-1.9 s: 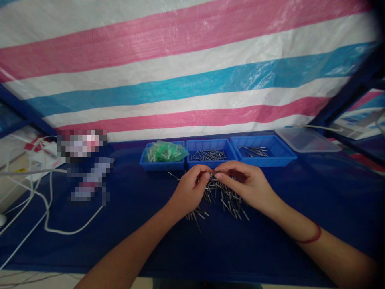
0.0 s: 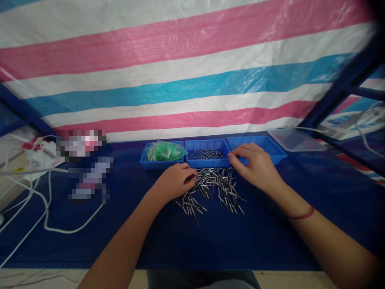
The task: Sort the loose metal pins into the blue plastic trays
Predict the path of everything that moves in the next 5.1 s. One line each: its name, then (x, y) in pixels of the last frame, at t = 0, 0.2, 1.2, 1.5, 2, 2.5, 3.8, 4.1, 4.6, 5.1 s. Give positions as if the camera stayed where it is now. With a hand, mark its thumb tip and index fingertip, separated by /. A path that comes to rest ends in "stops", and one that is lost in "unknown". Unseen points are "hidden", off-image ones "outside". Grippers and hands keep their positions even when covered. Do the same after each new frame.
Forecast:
metal pin: hidden hidden (212, 171) (208, 169) (240, 139) hidden hidden hidden hidden hidden
metal pin: hidden hidden hidden hidden hidden hidden (213, 168) (212, 170) (237, 140) hidden
left hand: (197, 179)/(199, 177) (205, 186)/(203, 183) (213, 179)/(215, 177) (209, 173)/(208, 171) (214, 185)/(214, 181) (213, 182)/(214, 180) (213, 173)/(214, 173) (215, 175)/(216, 174) (211, 177)/(212, 172) (212, 186)/(211, 184)
right hand: (230, 157)/(230, 161) (218, 171)/(218, 176) (215, 173)/(215, 173) (218, 173)/(214, 173) (246, 145)/(243, 147) (227, 160)/(224, 163) (218, 168)/(214, 167) (219, 169)/(215, 170) (244, 146)/(241, 148) (228, 159)/(225, 158)

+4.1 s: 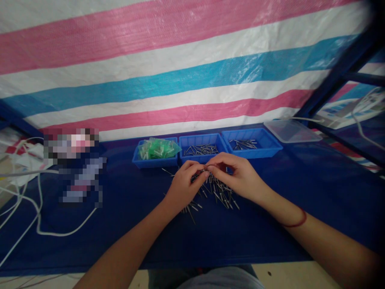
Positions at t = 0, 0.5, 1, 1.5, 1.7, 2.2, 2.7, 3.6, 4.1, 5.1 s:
metal pin: (204, 169) (229, 136) hidden hidden hidden hidden hidden hidden hidden hidden
left hand: (208, 173)/(209, 172) (204, 176)/(205, 170) (205, 184)/(204, 182) (202, 171)/(204, 172) (203, 170)/(201, 166) (203, 171)/(203, 169) (204, 173)/(204, 172) (206, 186)/(205, 185) (202, 173)/(203, 174) (204, 173)/(201, 172)
right hand: (211, 168)/(208, 169) (237, 142)/(234, 143) (220, 156)/(219, 155) (209, 172)/(207, 176) (206, 174)/(205, 177) (206, 174)/(206, 175) (210, 170)/(210, 171) (225, 151)/(222, 149) (210, 174)/(206, 174) (208, 172)/(204, 172)

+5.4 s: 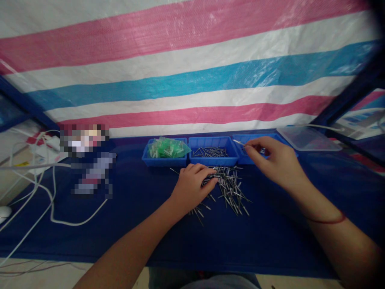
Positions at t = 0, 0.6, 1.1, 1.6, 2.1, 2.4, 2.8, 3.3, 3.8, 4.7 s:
metal pin: hidden hidden hidden (214, 171) (211, 174) (220, 162) (251, 147) hidden hidden hidden
left hand: (218, 180)/(217, 174) (211, 182)/(208, 182) (209, 177)/(208, 178) (216, 177)/(217, 175) (217, 178)/(213, 177) (218, 179)/(214, 172) (209, 183)/(207, 177) (207, 179)/(206, 180) (210, 170)/(211, 171) (216, 176)/(217, 171)
right hand: (247, 149)/(245, 149) (239, 156)/(239, 156) (219, 177)/(218, 178) (221, 174)/(217, 175) (221, 174)/(218, 174) (231, 165)/(228, 167) (259, 146)/(260, 149) (234, 161)/(231, 159) (218, 180)/(216, 176) (223, 170)/(221, 171)

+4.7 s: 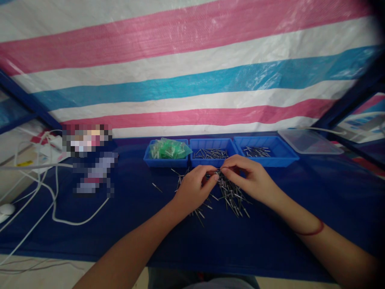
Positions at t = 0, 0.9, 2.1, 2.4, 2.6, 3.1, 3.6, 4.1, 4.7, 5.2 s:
metal pin: hidden hidden hidden (218, 173) (216, 171) (219, 169) (219, 173) (217, 172) (255, 141) hidden
left hand: (217, 177)/(218, 173) (217, 175)/(213, 172) (220, 185)/(219, 183) (217, 175)/(218, 174) (214, 173)/(215, 172) (213, 173)/(215, 173) (222, 182)/(221, 182) (220, 177)/(219, 176) (221, 195)/(223, 186) (220, 194)/(220, 190)
right hand: (224, 171)/(222, 173) (226, 173)/(222, 173) (233, 170)/(229, 170) (220, 183)/(216, 182) (220, 179)/(216, 178) (226, 170)/(223, 171) (224, 175)/(222, 175) (226, 175)/(222, 173) (261, 146)/(260, 150) (238, 160)/(236, 157)

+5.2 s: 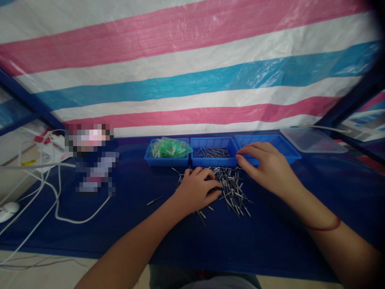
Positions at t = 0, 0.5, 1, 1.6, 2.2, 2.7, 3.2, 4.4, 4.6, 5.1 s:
metal pin: hidden hidden hidden (219, 170) (215, 174) (229, 154) (247, 147) hidden hidden hidden
left hand: (221, 193)/(221, 188) (220, 191)/(218, 189) (219, 185)/(217, 183) (220, 175)/(220, 174) (223, 181)/(218, 178) (223, 184)/(219, 170) (220, 191)/(221, 187) (217, 180)/(225, 165) (220, 179)/(218, 166) (219, 180)/(220, 178)
right hand: (239, 158)/(237, 156) (230, 170)/(226, 170) (228, 172)/(225, 175) (225, 175)/(221, 176) (223, 177)/(220, 177) (238, 160)/(235, 161) (247, 152)/(248, 153) (219, 176)/(217, 178) (220, 174)/(218, 177) (220, 176)/(221, 180)

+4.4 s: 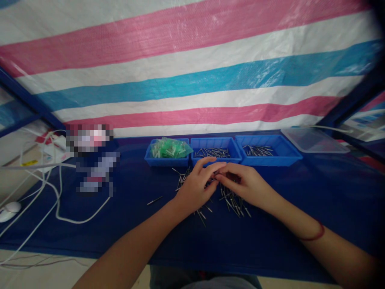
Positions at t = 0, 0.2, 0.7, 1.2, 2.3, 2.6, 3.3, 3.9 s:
left hand: (216, 181)/(225, 166) (220, 180)/(218, 167) (219, 181)/(220, 179) (220, 177)/(216, 170) (215, 184)/(217, 183) (214, 180)/(218, 178) (216, 176)/(218, 174) (219, 179)/(220, 175)
right hand: (219, 177)/(216, 179) (220, 175)/(217, 178) (219, 177)/(221, 181) (227, 173)/(224, 176) (231, 166)/(232, 168) (226, 172)/(226, 174) (222, 172)/(220, 173) (222, 175)/(219, 175)

